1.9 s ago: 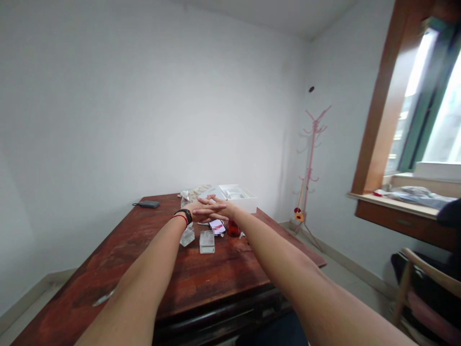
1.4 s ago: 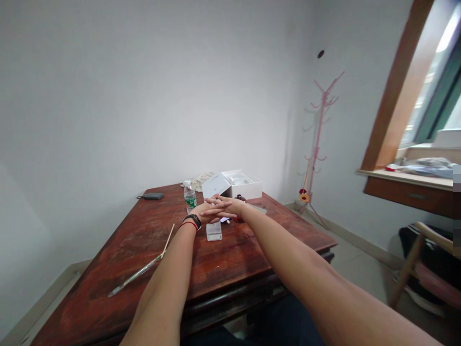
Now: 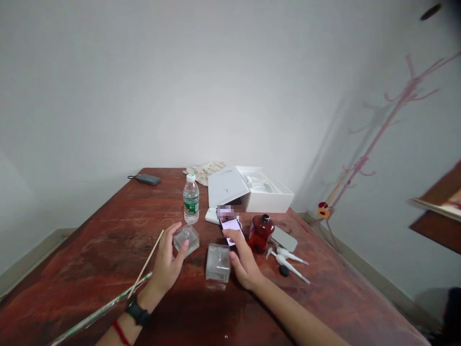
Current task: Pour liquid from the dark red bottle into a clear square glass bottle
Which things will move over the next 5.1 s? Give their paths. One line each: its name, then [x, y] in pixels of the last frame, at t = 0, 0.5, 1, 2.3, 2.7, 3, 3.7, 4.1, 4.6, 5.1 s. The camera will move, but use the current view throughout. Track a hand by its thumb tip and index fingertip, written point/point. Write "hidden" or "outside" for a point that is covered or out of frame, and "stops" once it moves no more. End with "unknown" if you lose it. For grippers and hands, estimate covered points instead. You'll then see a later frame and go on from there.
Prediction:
left hand: [184, 240]/[181, 225] [190, 246]/[184, 231] [187, 245]/[184, 232] [189, 252]/[187, 237] stops
right hand: [230, 254]/[223, 235] [229, 266]/[225, 244] [224, 255]/[220, 240] [216, 263]/[213, 245] [215, 265]/[212, 250] stops

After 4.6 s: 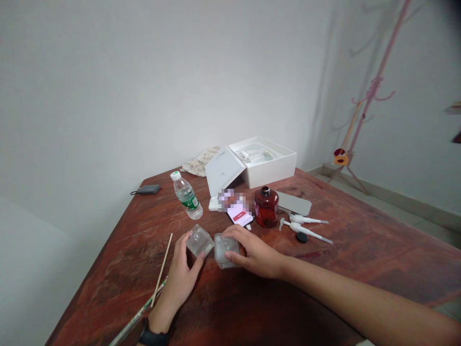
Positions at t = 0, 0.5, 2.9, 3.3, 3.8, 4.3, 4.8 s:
dark red bottle: [267, 207] [267, 207] hidden [205, 277] [203, 265] stops
right hand: [225, 257]/[219, 243] [225, 256]/[219, 242] [232, 272]/[220, 242] stops

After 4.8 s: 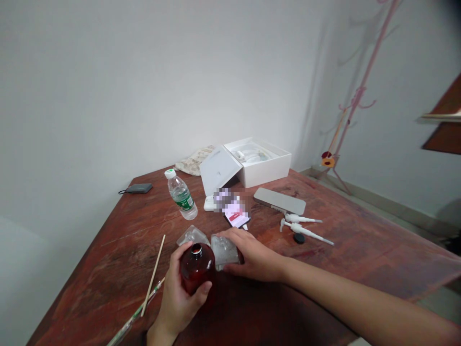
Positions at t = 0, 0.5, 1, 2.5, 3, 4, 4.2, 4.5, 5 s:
dark red bottle: [197, 268] [197, 268] [198, 268] [194, 275] [195, 277] [224, 252] [223, 251] stops
clear square glass bottle: [224, 250] [225, 250] [225, 251] [222, 252] [223, 254] [254, 227] [253, 237] [250, 248] [250, 248]
left hand: [204, 277]/[187, 246] [206, 277]/[190, 244] [204, 279]/[189, 245] [200, 271]/[184, 245] [200, 277]/[184, 246] [244, 269]/[217, 231] [237, 261]/[213, 230] [231, 256]/[211, 228] [233, 261]/[215, 229]
right hand: [226, 273]/[214, 239] [227, 272]/[214, 240] [228, 271]/[214, 241] [229, 275]/[215, 239] [227, 271]/[215, 240] [253, 243]/[249, 210] [252, 255]/[247, 217] [251, 270]/[243, 226] [252, 268]/[244, 225]

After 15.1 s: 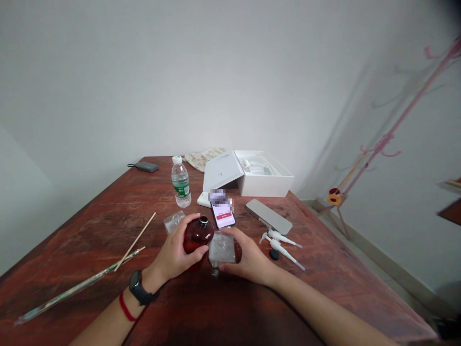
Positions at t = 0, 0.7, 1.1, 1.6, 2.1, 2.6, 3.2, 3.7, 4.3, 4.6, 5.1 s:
clear square glass bottle: [222, 249] [222, 249] [222, 249] [222, 249] [235, 233] [251, 216] stops
left hand: [204, 245]/[199, 217] [204, 245]/[199, 217] [204, 245]/[200, 216] [204, 245]/[199, 217] [208, 250]/[197, 213] [213, 259]/[207, 218] stops
right hand: [222, 271]/[217, 233] [222, 271]/[218, 234] [221, 270]/[217, 233] [221, 270]/[218, 233] [232, 249]/[236, 217] [248, 225]/[255, 202] stops

